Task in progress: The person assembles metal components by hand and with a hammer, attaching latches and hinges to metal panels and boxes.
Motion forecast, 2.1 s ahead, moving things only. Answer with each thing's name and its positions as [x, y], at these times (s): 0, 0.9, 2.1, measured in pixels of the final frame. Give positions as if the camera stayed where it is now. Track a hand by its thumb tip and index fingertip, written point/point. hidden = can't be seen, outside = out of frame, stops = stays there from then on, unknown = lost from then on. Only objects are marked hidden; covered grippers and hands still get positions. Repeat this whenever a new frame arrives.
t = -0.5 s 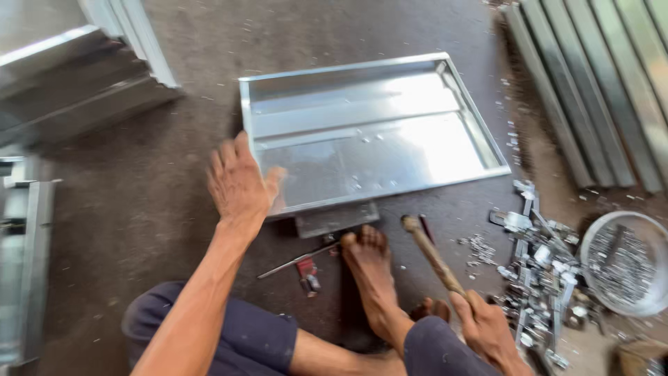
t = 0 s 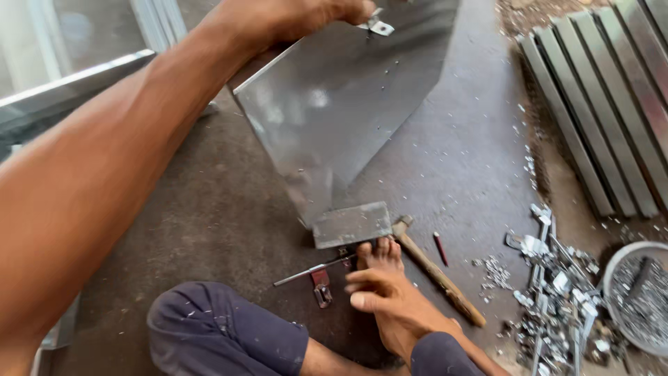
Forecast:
shiny sheet-metal box lid: [350, 94] [401, 115] [385, 150]
thin metal rod: [313, 269] [313, 269] [296, 264]
left hand: [366, 38]/[349, 50] [379, 353]/[359, 346] [320, 265]/[310, 252]
right hand: [362, 299]/[355, 277] [419, 194]/[414, 204] [500, 277]/[503, 272]

